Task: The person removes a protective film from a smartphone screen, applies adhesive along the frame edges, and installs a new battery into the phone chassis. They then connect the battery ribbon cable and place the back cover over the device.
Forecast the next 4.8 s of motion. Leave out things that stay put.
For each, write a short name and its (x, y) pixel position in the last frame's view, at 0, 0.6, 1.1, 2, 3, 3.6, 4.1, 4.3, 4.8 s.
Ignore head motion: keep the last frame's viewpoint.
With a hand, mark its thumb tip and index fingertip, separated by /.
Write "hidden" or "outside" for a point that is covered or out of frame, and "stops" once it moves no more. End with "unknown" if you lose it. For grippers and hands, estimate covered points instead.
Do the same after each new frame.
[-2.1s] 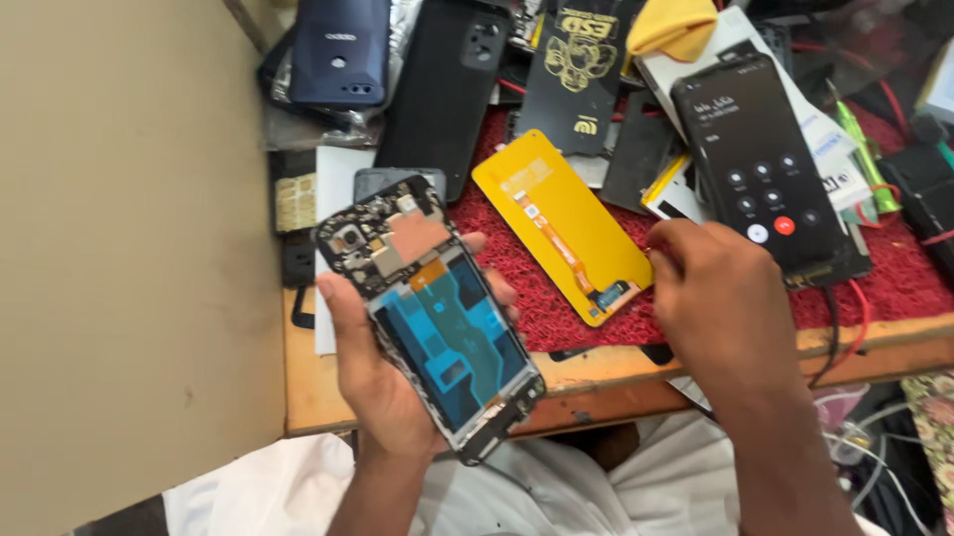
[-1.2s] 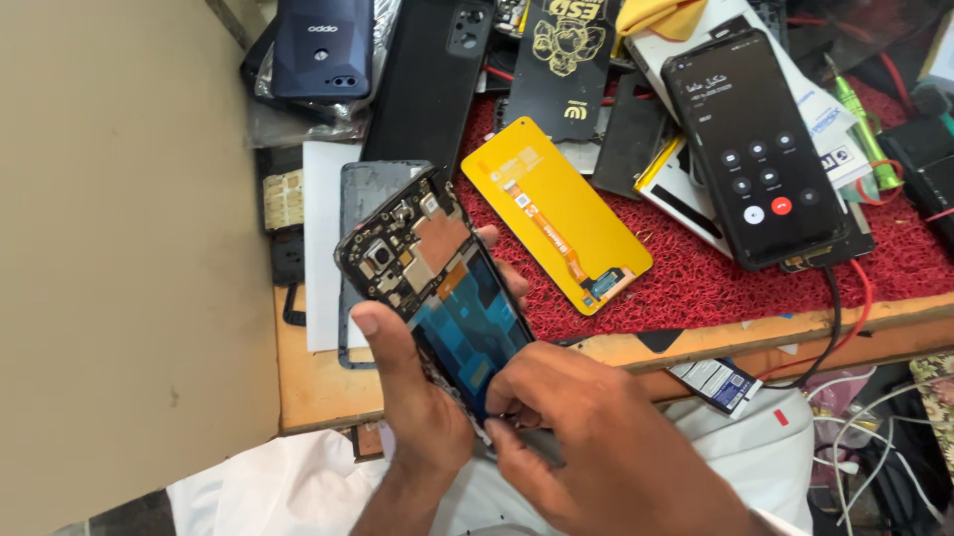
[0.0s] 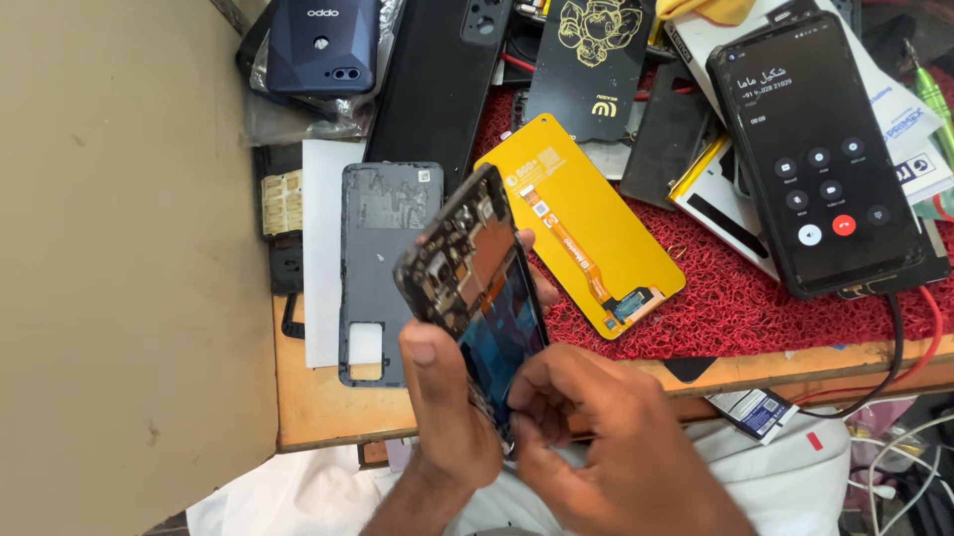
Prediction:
opened smartphone chassis: (477, 301) (476, 301) (472, 297) (461, 344) (365, 420) (348, 394) (336, 413) (330, 413) (341, 405)
left hand: (403, 338)/(506, 244) (396, 325)/(502, 247) (395, 319)/(508, 245) (334, 326)/(501, 252) (243, 423)/(424, 336) (228, 429)/(406, 315) (202, 455)/(390, 320) (200, 475)/(387, 322) (215, 463)/(389, 316)
right hand: (519, 438)/(533, 406) (529, 446)/(533, 421) (525, 442)/(539, 424) (817, 474)/(896, 389) outside outside/(439, 533) outside/(431, 535) outside outside

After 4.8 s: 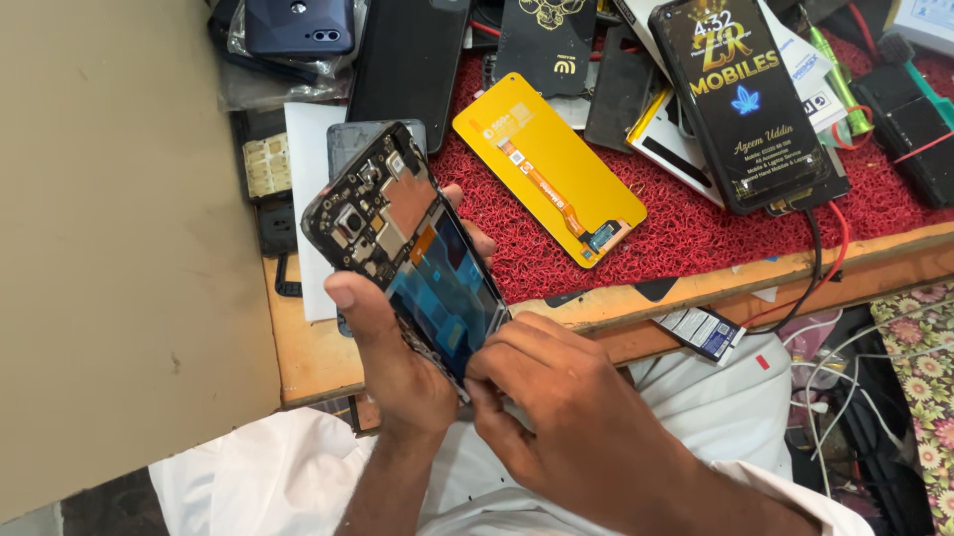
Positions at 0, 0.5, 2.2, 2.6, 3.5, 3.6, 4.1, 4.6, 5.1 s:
opened smartphone chassis: (410, 261) (394, 263) (380, 283) (455, 274) (371, 332) (369, 328) (374, 332) (364, 338) (417, 340)
metal tweezers: hidden hidden hidden hidden (555, 427) (555, 425) (537, 414) (588, 421) (608, 438)
left hand: (322, 288)/(435, 199) (285, 298)/(423, 201) (240, 257)/(399, 219) (322, 275)/(468, 183) (218, 481)/(371, 209) (197, 468)/(370, 202) (219, 482)/(323, 219) (195, 511)/(364, 211) (296, 500)/(423, 210)
right hand: (481, 397)/(489, 387) (493, 398)/(489, 374) outside (815, 261)/(838, 227) (598, 459)/(588, 415) (597, 459)/(591, 425) (563, 441)/(572, 417) (600, 445)/(600, 402) (598, 453)/(609, 408)

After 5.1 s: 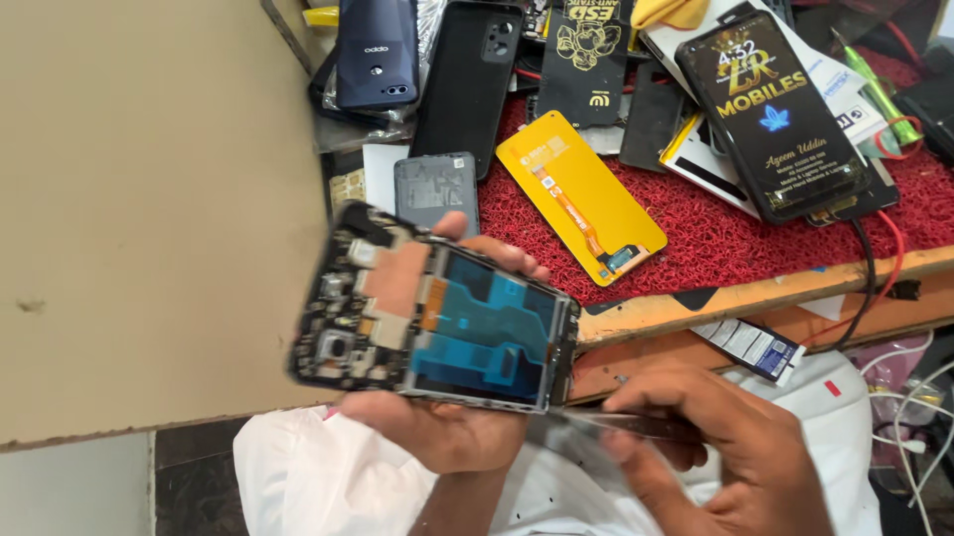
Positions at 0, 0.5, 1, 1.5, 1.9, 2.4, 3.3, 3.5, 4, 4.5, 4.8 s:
opened smartphone chassis: (435, 316) (471, 325) (550, 360) (570, 370) (566, 373) (553, 328) (572, 348) (543, 325) (540, 332) (521, 316) (530, 334)
metal tweezers: (611, 423) (550, 420) (583, 319) (600, 359) (629, 355) (656, 352) (700, 348) (640, 422) (629, 406) (613, 412) (613, 410)
left hand: (335, 414)/(448, 219) (406, 435)/(497, 240) (450, 292)/(606, 312) (496, 276)/(624, 333) (553, 352)/(629, 343) (566, 343)/(591, 304) (568, 368)/(588, 343) (566, 361)/(579, 308) (576, 355)/(582, 314) (561, 349)/(559, 296) (574, 361)/(565, 286)
right hand: (603, 436)/(612, 396) (504, 408)/(534, 369) (623, 313)/(618, 270) (614, 352)/(604, 312) (631, 347)/(622, 326) (631, 349)/(623, 358) (601, 344)/(610, 361) (576, 419)/(602, 415) (592, 414)/(614, 427) (568, 428)/(601, 439) (585, 424)/(600, 433)

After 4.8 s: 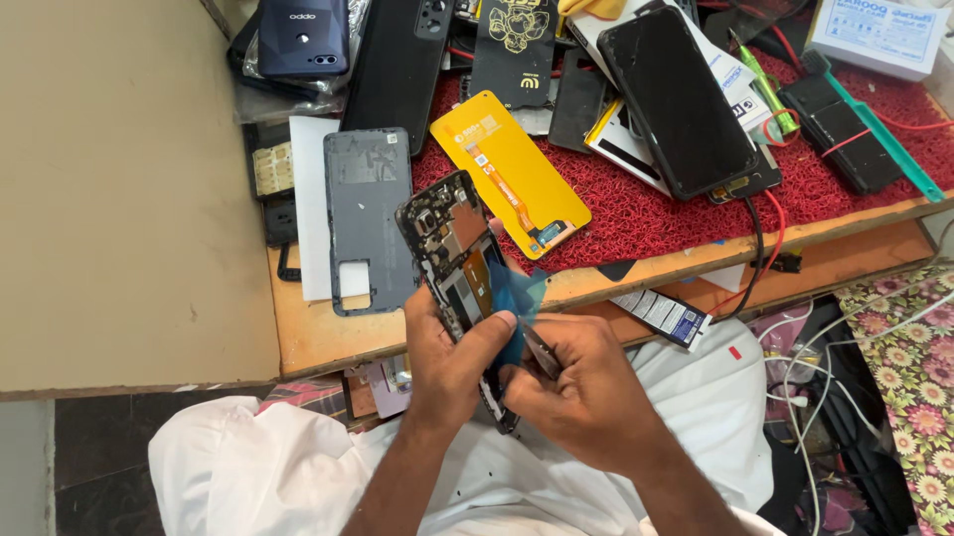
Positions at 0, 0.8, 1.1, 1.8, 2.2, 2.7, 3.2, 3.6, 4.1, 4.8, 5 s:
opened smartphone chassis: (464, 295) (478, 292) (431, 302) (319, 301) (358, 287) (375, 252) (387, 246) (422, 256) (464, 235) (491, 239) (476, 253)
yellow-backed replacement screen: (511, 174) (511, 174) (511, 174) (511, 174) (511, 174) (509, 178) (576, 214) (544, 289) (609, 267) stops
metal tweezers: (537, 348) (554, 322) (725, 244) (949, 140) outside stops
left hand: (505, 318)/(496, 249) (514, 310)/(517, 289) (472, 347)/(466, 287) (375, 317)/(374, 246) (396, 294)/(365, 209) (403, 251)/(381, 194) (416, 258)/(397, 182) (416, 223)/(434, 192) (449, 237)/(464, 211) (418, 208)/(449, 181) (390, 216)/(466, 181)
right hand: (517, 377)/(530, 383) (531, 365)/(549, 374) (739, 268)/(730, 245) outside (542, 237)/(570, 180) (505, 162)/(515, 149) (600, 219)/(544, 156) (530, 327)/(493, 253) (675, 204)/(563, 201) (681, 198)/(598, 191) (677, 199)/(592, 182)

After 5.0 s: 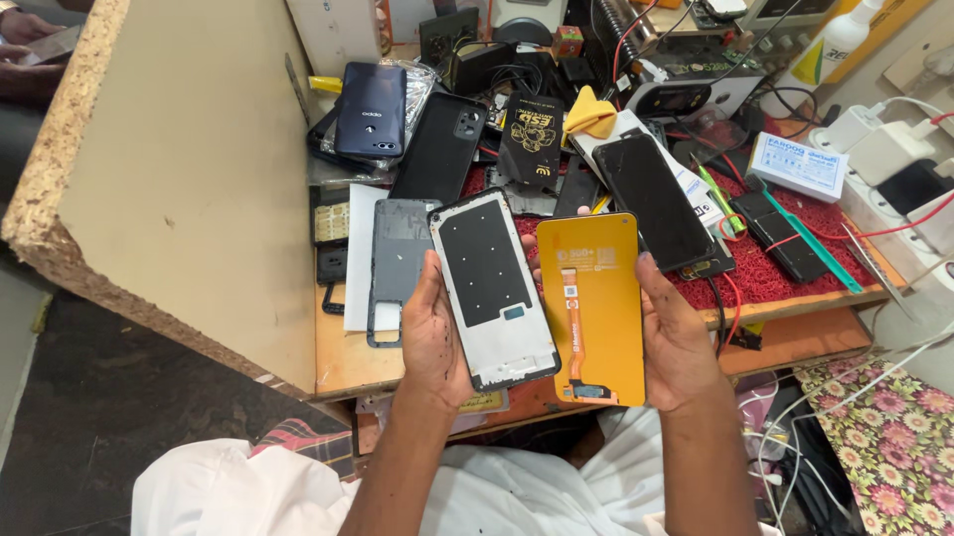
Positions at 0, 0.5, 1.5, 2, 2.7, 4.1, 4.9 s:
opened smartphone chassis: (493, 290) (480, 297) (447, 343) (437, 343) (462, 351) (452, 290) (477, 303)
yellow-backed replacement screen: (592, 310) (587, 319) (533, 238) stops
glue tube with blue nozzle: (651, 367) (651, 367) (651, 367) (651, 367) (651, 367) (651, 367) (689, 392)
left hand: (430, 255)/(491, 235) (417, 261)/(490, 241) (400, 292)/(454, 294) (416, 326)/(465, 306) (417, 308)/(464, 299) (402, 311)/(436, 280) (386, 292)/(487, 260)
right hand: (649, 259)/(586, 245) (643, 263)/(580, 247) (511, 361)/(504, 291) (503, 387)/(499, 298) (513, 332)/(514, 318) (470, 416)/(567, 314) (720, 391)/(724, 368)

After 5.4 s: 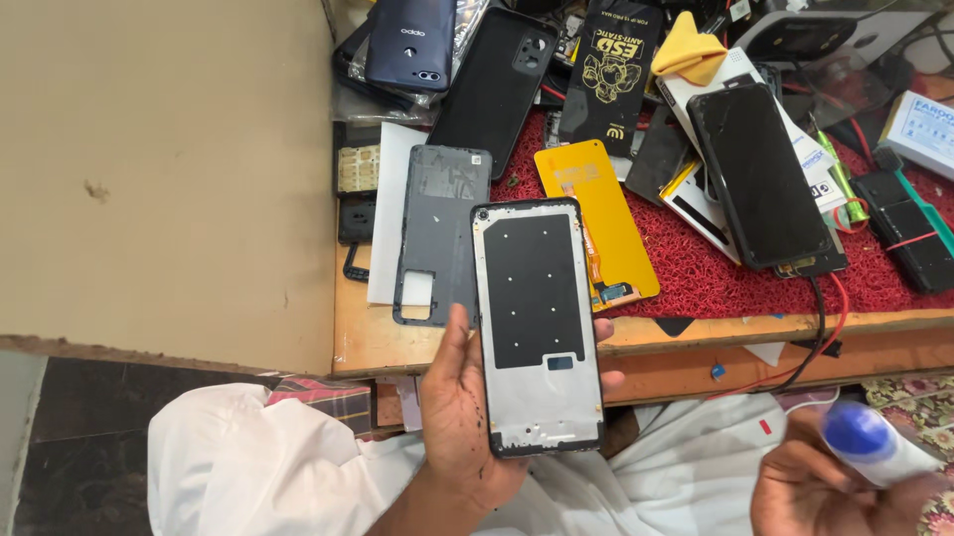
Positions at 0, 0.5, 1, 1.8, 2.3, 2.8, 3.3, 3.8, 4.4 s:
opened smartphone chassis: (537, 328) (556, 370) (576, 393) (582, 402) (586, 404) (586, 406) (589, 406) stops
glue tube with blue nozzle: (879, 450) (698, 458) (721, 346) (730, 361) (734, 369) (735, 381) (736, 393) (741, 408) (739, 431)
left hand: (453, 304)/(556, 280) (484, 349)/(567, 333) (499, 372)/(591, 351) (503, 385)/(567, 364) (505, 388)/(569, 368) (507, 391)/(572, 368) (507, 388)/(580, 366) (509, 386)/(608, 366) (508, 389)/(615, 378)
right hand: (915, 482)/(873, 432) (795, 393)/(718, 365) (813, 346)/(737, 286) (790, 347)/(727, 302) (788, 348)/(726, 318) (783, 361)/(728, 330) (785, 373)/(723, 346) (785, 388)/(730, 360) (784, 414)/(726, 384)

